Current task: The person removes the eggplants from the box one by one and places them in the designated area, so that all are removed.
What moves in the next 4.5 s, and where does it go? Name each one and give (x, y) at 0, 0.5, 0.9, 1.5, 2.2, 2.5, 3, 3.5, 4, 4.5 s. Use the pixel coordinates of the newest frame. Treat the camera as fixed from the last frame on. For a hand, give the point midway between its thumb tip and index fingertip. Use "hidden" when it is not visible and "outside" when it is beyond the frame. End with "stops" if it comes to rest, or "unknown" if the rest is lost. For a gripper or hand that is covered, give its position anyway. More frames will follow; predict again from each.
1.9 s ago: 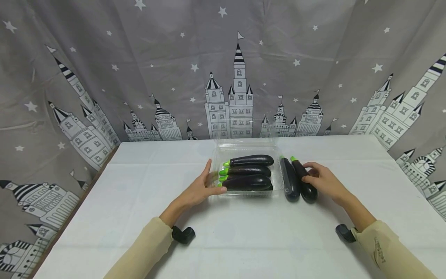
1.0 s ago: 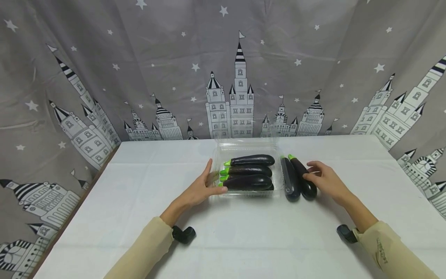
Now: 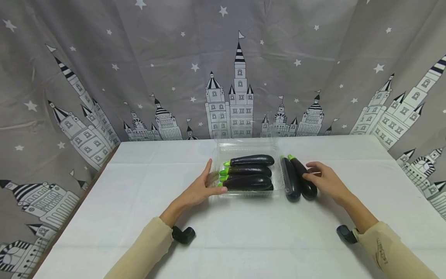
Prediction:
right hand: (295, 169) (298, 167) (300, 160) (284, 164) (260, 166) (245, 167) (226, 170) (225, 178) (227, 177) (228, 176)

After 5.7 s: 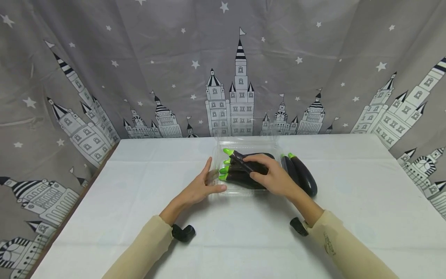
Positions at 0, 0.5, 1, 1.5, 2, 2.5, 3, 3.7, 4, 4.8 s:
dark purple eggplant: (246, 166) (258, 160) (262, 158) (265, 160) (277, 166) (305, 170) (324, 176) (321, 178) stops
right hand: (237, 167) (243, 158) (249, 157) (253, 158) (264, 162) (291, 165) (311, 169) (309, 169) (307, 167) (306, 166)

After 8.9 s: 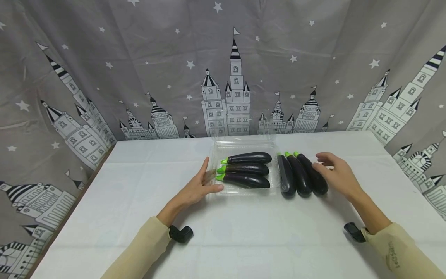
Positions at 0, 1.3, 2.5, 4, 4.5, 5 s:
dark purple eggplant: (244, 179) (244, 179) (244, 183) (242, 179) (244, 173) (245, 169)
right hand: (306, 159) (246, 168) (231, 175) (232, 176) (234, 170) (236, 165)

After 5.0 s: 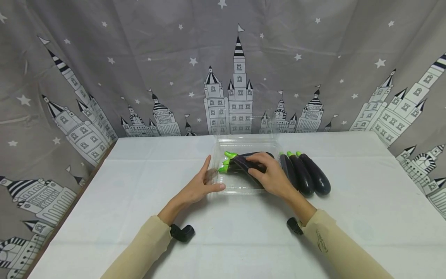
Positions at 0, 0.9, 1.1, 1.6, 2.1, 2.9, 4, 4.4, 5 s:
dark purple eggplant: (247, 168) (254, 162) (256, 161) (255, 160) (255, 160) (257, 160) (307, 168) (328, 169) (338, 169)
right hand: (238, 164) (242, 159) (243, 160) (243, 159) (244, 157) (247, 153) (294, 160) (314, 159) (326, 159)

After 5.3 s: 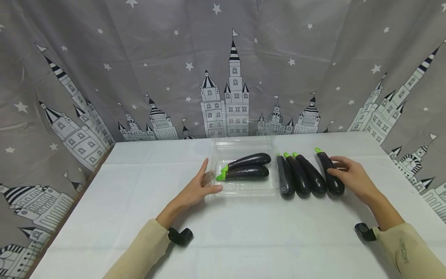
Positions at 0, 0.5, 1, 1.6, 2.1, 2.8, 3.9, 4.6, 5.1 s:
right hand: (319, 163) (314, 165) (317, 170) (316, 168) (319, 158) (282, 161) (236, 167) (234, 171) (232, 178)

